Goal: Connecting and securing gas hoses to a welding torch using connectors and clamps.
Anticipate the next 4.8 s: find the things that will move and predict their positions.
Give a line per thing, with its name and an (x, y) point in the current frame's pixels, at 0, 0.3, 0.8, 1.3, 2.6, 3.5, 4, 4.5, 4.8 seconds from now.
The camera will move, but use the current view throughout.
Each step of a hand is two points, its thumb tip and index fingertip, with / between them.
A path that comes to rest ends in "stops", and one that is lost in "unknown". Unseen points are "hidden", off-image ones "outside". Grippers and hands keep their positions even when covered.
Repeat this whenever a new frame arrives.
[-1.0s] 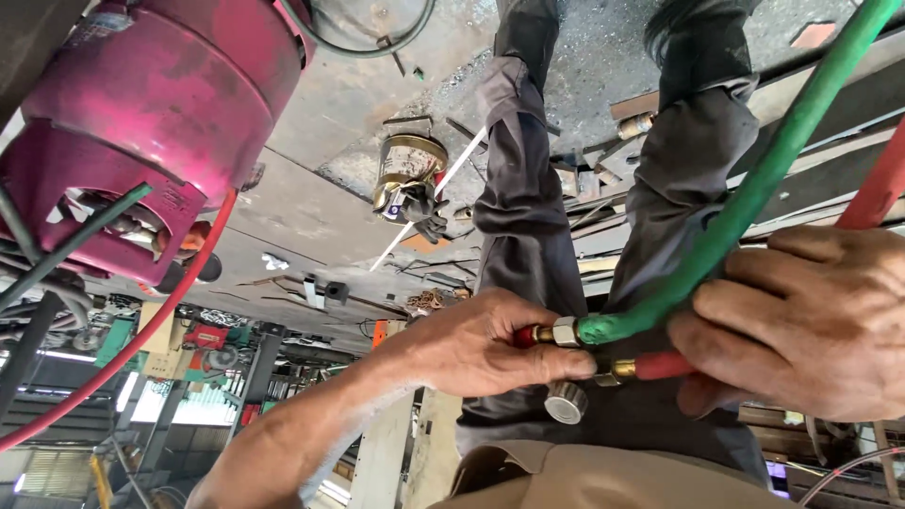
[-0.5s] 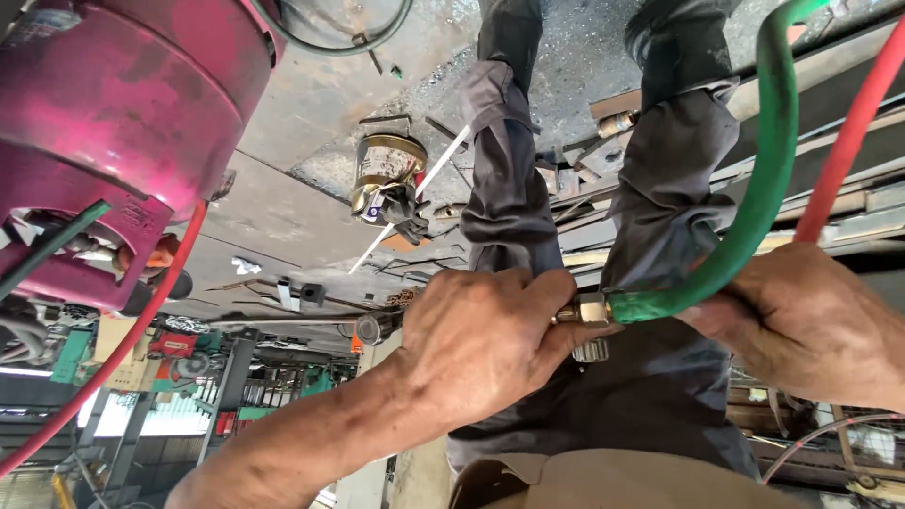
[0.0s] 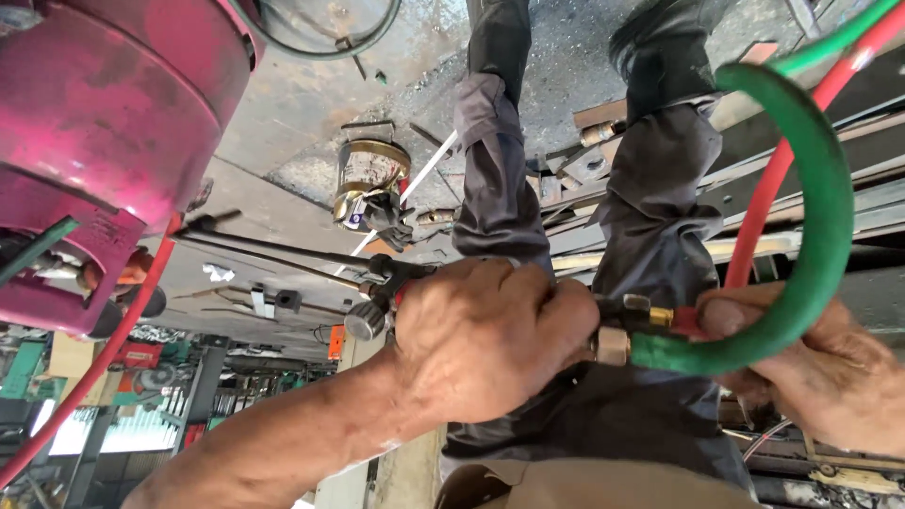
gas welding torch: (452, 304) (461, 275) (573, 313) (607, 353) (526, 235) (469, 254) (458, 205) (454, 250) (453, 275)
green gas hose: (827, 198) (794, 237) (745, 192) (848, 191) (625, 70) (704, 143) (718, 142) (737, 165) (717, 167)
red gas hose: (747, 247) (726, 269) (831, 213) (734, 369) (730, 133) (723, 186) (620, 205) (739, 127) (759, 206)
left hand: (564, 332)/(554, 311) (569, 310)/(572, 295) (617, 342)/(586, 339) (665, 371)/(607, 384) (563, 234)/(526, 272) (569, 279)/(549, 254) (577, 226)/(571, 210) (571, 282)/(571, 258) (597, 316)/(568, 306)
right hand: (720, 345)/(709, 358) (700, 316)/(711, 370) (703, 354)/(705, 319) (771, 395)/(741, 325) (727, 208)/(737, 189) (668, 260)/(639, 260) (682, 224)/(690, 281) (667, 340)/(649, 319) (672, 322)/(686, 304)

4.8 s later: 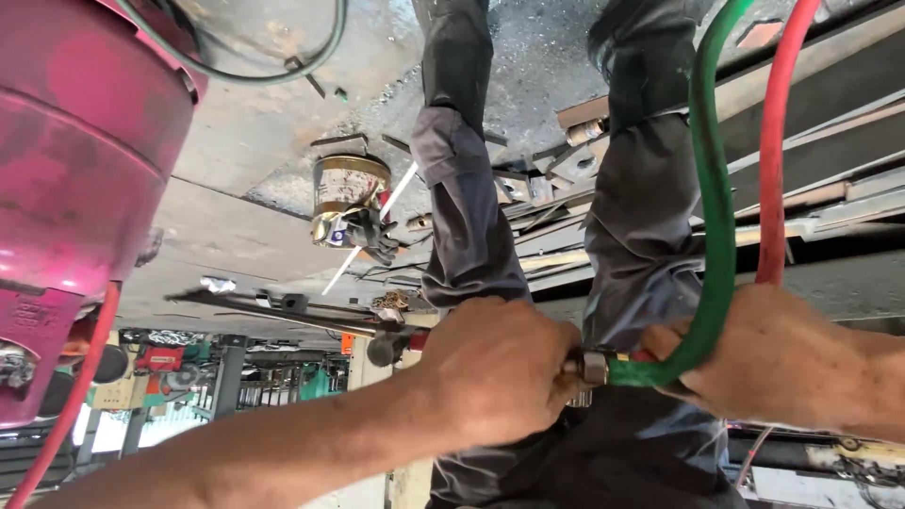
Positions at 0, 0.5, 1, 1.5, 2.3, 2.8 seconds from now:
gas welding torch: (421, 342) (559, 311) (415, 263) (428, 218) (419, 14) outside
green gas hose: (715, 212) (706, 150) (858, 153) (740, 52) outside outside
red gas hose: (771, 240) (826, 198) (827, 142) (829, 87) outside outside
left hand: (582, 390)/(551, 370) (598, 327)/(564, 343) (567, 298)/(595, 242) (539, 220)/(579, 163) outside outside
right hand: (673, 373)/(689, 349) (679, 326)/(690, 291) unknown

